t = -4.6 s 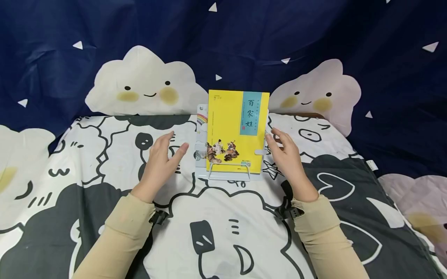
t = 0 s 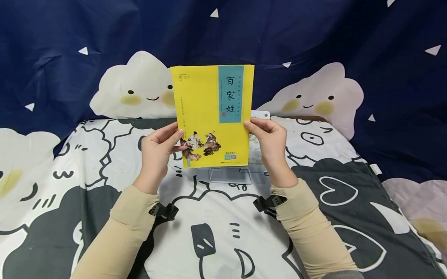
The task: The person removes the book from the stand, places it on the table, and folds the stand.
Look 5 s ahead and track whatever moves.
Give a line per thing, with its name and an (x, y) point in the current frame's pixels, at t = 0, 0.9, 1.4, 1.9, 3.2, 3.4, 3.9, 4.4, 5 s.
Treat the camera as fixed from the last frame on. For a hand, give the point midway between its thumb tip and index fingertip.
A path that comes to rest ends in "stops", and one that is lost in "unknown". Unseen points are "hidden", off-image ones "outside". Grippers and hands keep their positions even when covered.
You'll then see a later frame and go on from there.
yellow book: (214, 118) (191, 138) (177, 145) (167, 156) (156, 175) stops
left hand: (187, 126) (164, 139) (153, 146) (144, 156) (136, 176) (135, 175) (142, 163) (163, 148) (185, 136)
right hand: (253, 121) (227, 135) (213, 144) (201, 154) (187, 174) (187, 174) (194, 165) (214, 148) (256, 131)

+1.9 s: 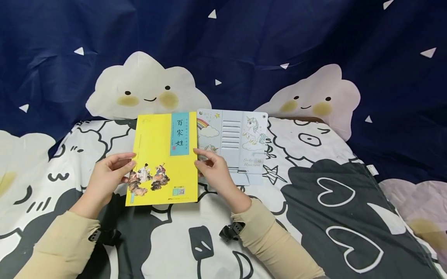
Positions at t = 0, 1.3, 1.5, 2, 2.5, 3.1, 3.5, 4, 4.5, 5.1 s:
yellow book: (165, 158) (153, 177) stops
pale blue unicorn book stand: (230, 145) (230, 145) (230, 145) (230, 145) (230, 145) (230, 145) (230, 145) (237, 142) (242, 140) (247, 139)
left hand: (141, 157) (133, 178) (132, 177) (139, 165) (161, 150) (183, 137) (196, 136) (202, 136) (209, 136) (215, 133)
right hand: (199, 156) (185, 176) (185, 176) (191, 166) (212, 149) (255, 132) (272, 134) (269, 139) (275, 137) (284, 135)

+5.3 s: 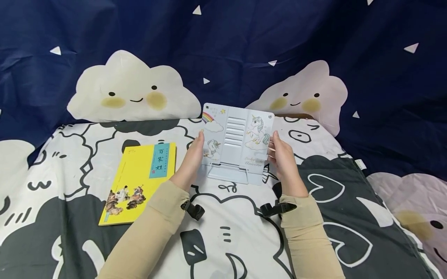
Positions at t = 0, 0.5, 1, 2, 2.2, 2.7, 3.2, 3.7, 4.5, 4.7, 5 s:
pale blue unicorn book stand: (235, 141) (238, 142) (238, 142) (237, 142) (238, 142) (241, 143) (248, 144) (255, 146) (250, 144) (247, 143) (243, 143)
left hand: (205, 133) (208, 129) (207, 130) (214, 155) (213, 153) (214, 147) unknown
right hand: (276, 135) (275, 139) (279, 139) (265, 146) (263, 148) (262, 152) (265, 159) (266, 161) (280, 141) (276, 140) (268, 141)

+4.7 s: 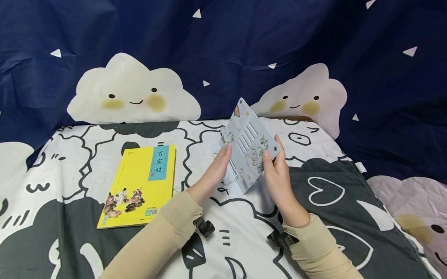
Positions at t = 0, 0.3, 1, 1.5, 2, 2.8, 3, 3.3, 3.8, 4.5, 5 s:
pale blue unicorn book stand: (247, 146) (243, 145) (235, 141) (234, 140) (233, 141) (227, 146) (226, 146) (223, 146) (227, 146) (236, 144) (244, 153)
left hand: (233, 145) (238, 141) (251, 145) (246, 145) (246, 148) (235, 148) (232, 149) (227, 149) (233, 149) (253, 153) (268, 167)
right hand: (276, 142) (268, 144) (244, 163) (241, 171) (238, 176) (231, 188) (235, 188) (238, 187) (239, 184) (261, 149) (272, 150)

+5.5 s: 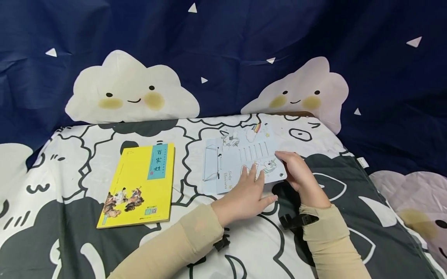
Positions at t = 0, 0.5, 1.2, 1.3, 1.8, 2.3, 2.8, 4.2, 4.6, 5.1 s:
left hand: (274, 183) (274, 197) (273, 201) (273, 200) (262, 185) (233, 176) (228, 179) (238, 178) (241, 169) (240, 145)
right hand: (276, 153) (275, 166) stops

